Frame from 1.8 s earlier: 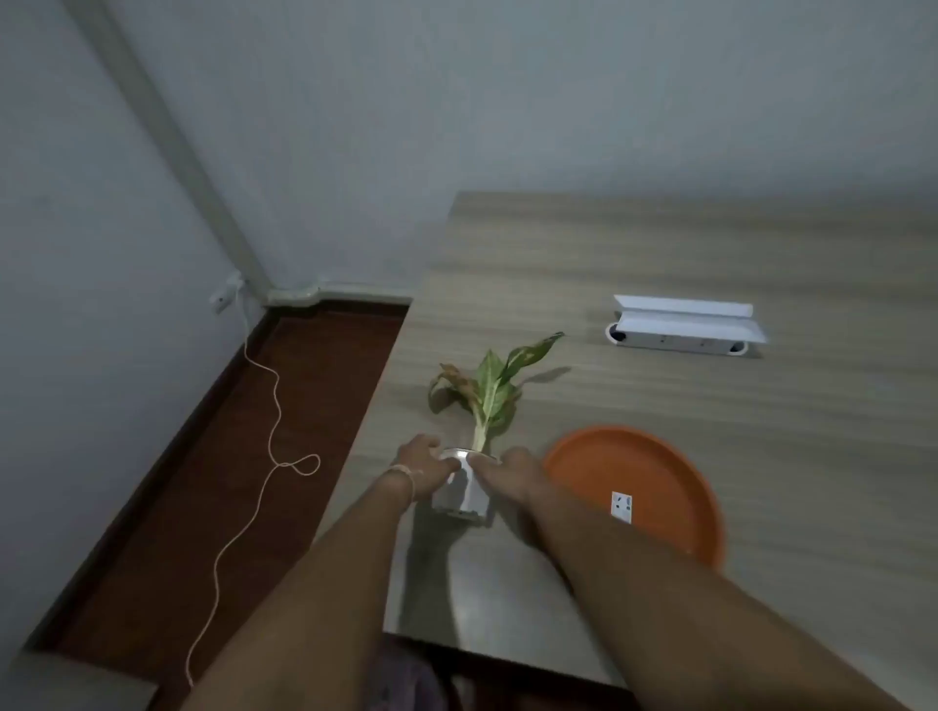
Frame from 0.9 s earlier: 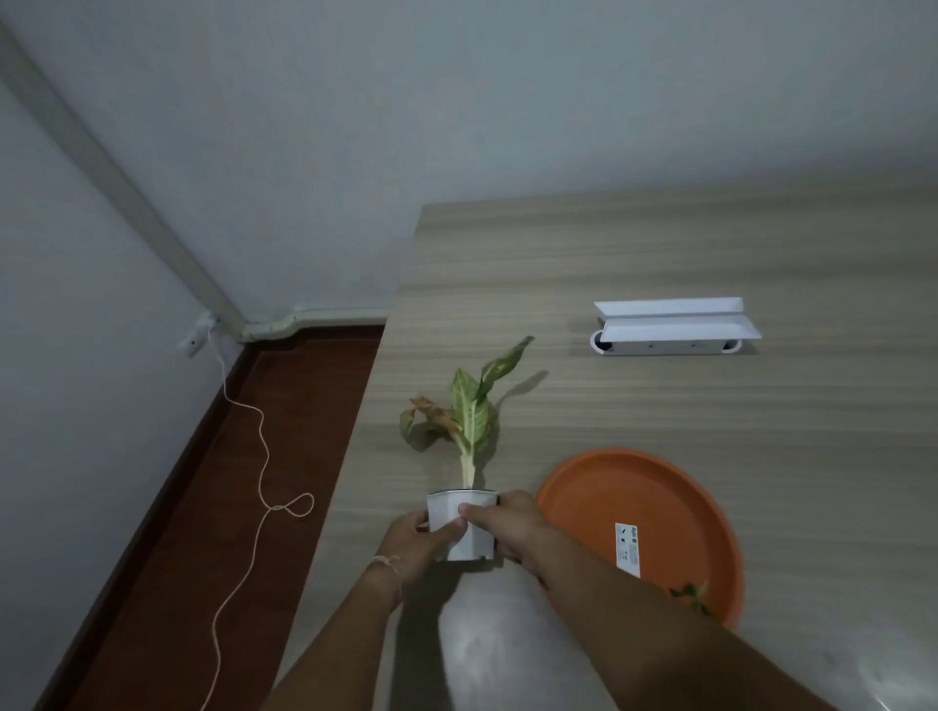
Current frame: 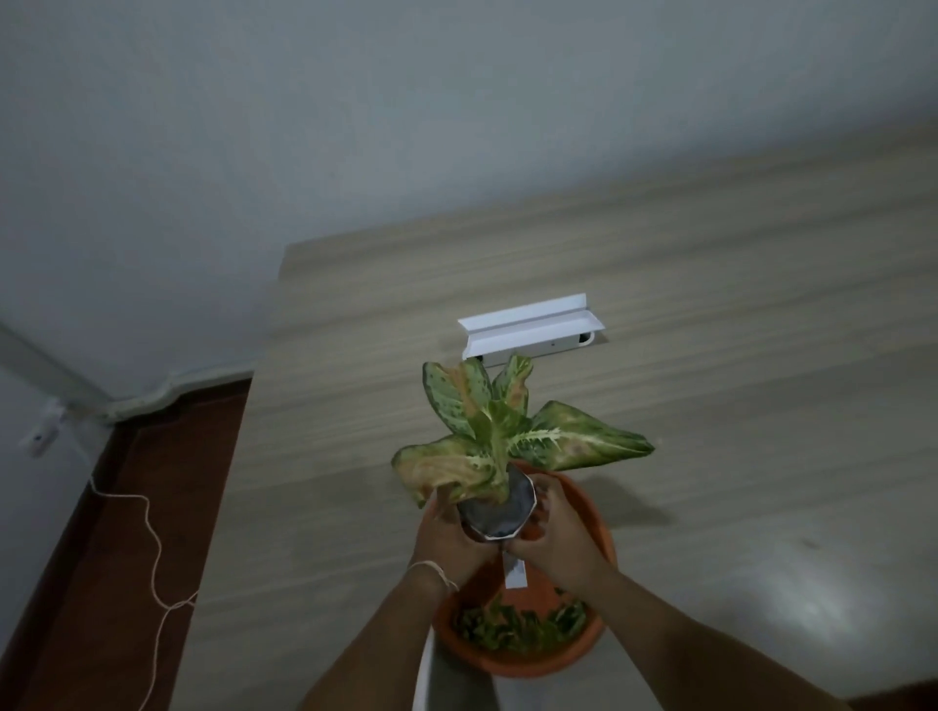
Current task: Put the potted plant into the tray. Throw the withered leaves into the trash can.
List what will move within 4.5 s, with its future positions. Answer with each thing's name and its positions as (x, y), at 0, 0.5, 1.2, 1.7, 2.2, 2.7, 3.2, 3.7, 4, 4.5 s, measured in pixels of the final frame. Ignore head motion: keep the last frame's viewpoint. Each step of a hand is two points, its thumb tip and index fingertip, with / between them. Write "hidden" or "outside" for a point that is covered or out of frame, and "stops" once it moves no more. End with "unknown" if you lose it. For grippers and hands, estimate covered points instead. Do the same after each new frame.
handful of withered leaves: (491, 626) (491, 626) (490, 626) (482, 617) (482, 617) (476, 583) (461, 570) (403, 586) (302, 646) outside
handful of withered leaves: (525, 632) (525, 632) (520, 634) (497, 624) (494, 621) (497, 601) (520, 592) (507, 620) (387, 690) outside
left hand: (511, 530)/(480, 484) (512, 541)/(497, 512) (479, 631)/(475, 617) (486, 628)/(481, 613) (475, 610)/(466, 589) (463, 596)/(467, 599) (452, 600)/(464, 593) (410, 645)/(416, 640) outside outside
right hand: (502, 541)/(513, 487) (508, 558)/(520, 489) (522, 590)/(523, 569) (494, 636)/(497, 603) (482, 617)/(489, 610) (517, 588)/(517, 604) (538, 582)/(542, 600) (528, 591)/(532, 621) (415, 648)/(420, 674) outside

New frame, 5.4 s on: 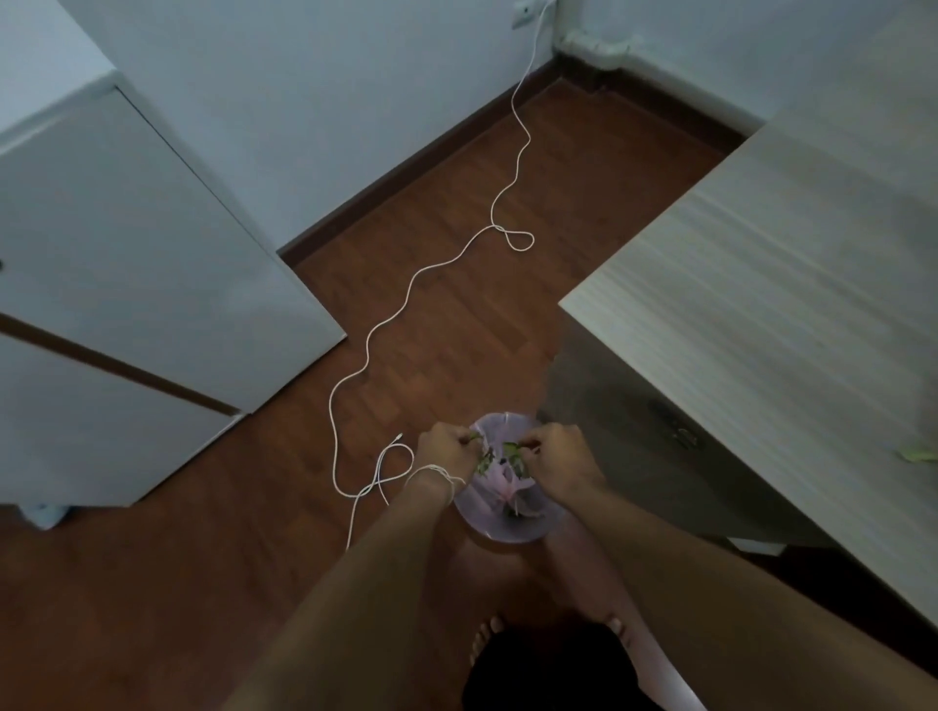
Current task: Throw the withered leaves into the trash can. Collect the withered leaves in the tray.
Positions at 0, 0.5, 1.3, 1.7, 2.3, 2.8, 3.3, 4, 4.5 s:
handful of withered leaves: (482, 454) (507, 510) stops
small bunch of withered leaves: (917, 456) (917, 456) (917, 456) (917, 456) (926, 450) outside outside outside outside
left hand: (479, 444)/(478, 449) (492, 447)/(482, 446) (652, 263)/(629, 236) outside outside outside outside outside outside
right hand: (530, 454)/(540, 467) (536, 458)/(536, 476) (781, 310)/(761, 279) outside outside outside outside outside outside

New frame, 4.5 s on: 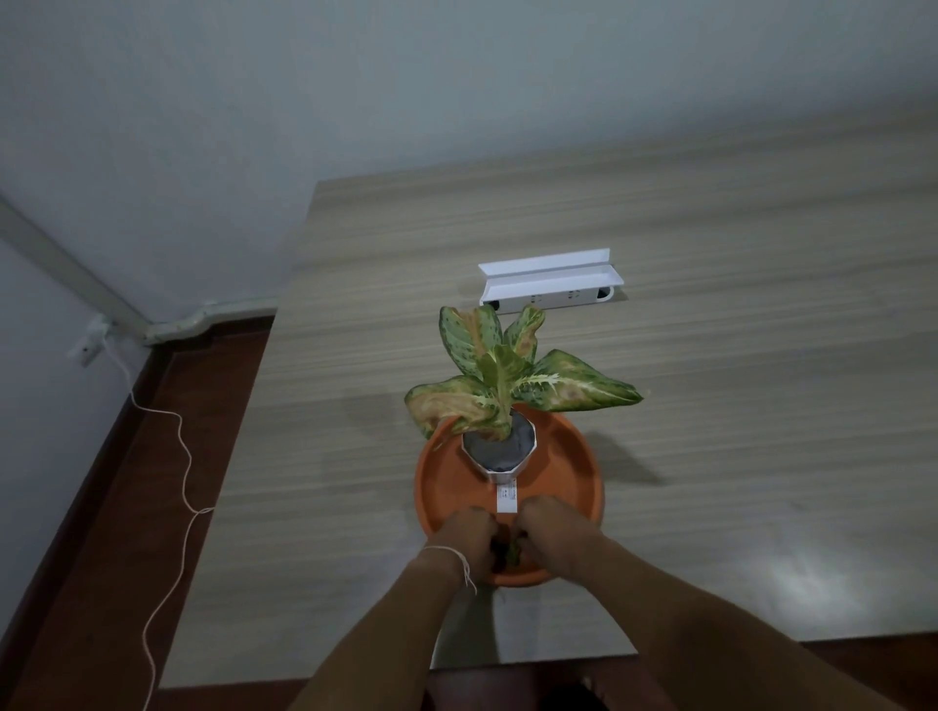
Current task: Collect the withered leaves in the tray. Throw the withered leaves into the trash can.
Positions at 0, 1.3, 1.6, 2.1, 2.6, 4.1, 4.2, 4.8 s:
handful of withered leaves: (513, 550) (533, 498) (508, 497) (395, 527) (256, 669) outside stops
small bunch of withered leaves: (495, 547) (474, 501) (446, 510) (315, 559) outside outside stops
left hand: (497, 550)/(501, 547) (469, 518)/(478, 515) (440, 535)/(447, 533) (255, 638)/(261, 631) outside outside outside (243, 658)/(249, 638)
right hand: (520, 543)/(518, 542) (531, 491)/(523, 491) (505, 496)/(500, 496) (343, 573)/(335, 570) outside outside outside (317, 620)/(324, 600)

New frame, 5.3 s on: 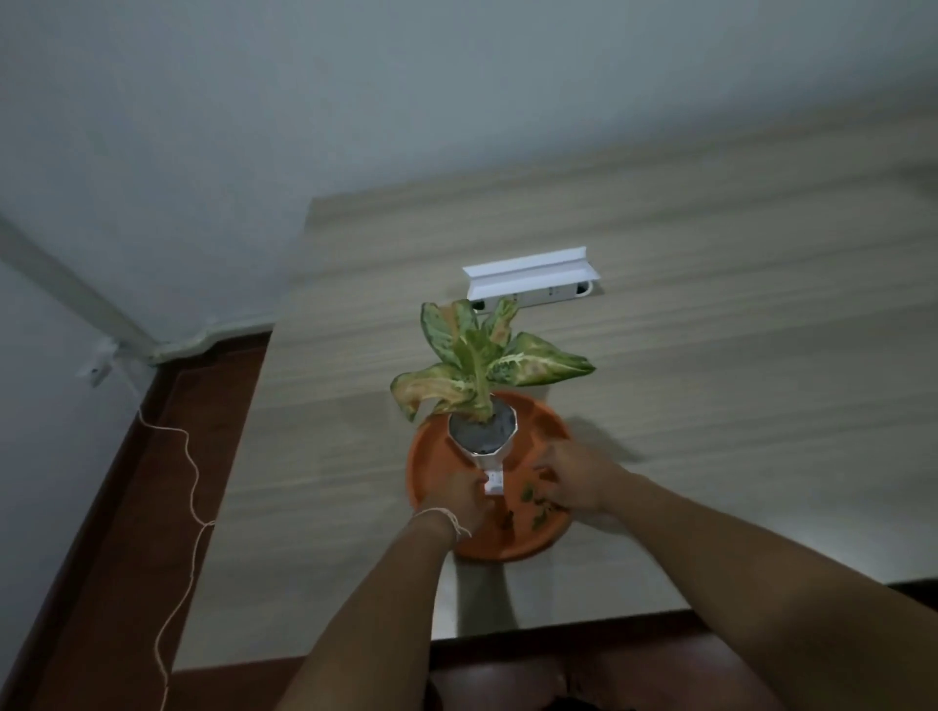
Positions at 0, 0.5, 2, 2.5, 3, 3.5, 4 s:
withered leaf scraps: (538, 506) (540, 497) (521, 479) (388, 543) outside outside outside
withered leaf scraps: (509, 520) (525, 514) (462, 496) (297, 596) outside outside outside
left hand: (492, 501)/(490, 486) (539, 509)/(527, 501) (446, 497)/(454, 498) (273, 611)/(281, 609) outside outside outside
right hand: (544, 492)/(537, 491) (554, 497)/(532, 483) (529, 478)/(530, 485) (402, 535)/(403, 539) outside outside outside

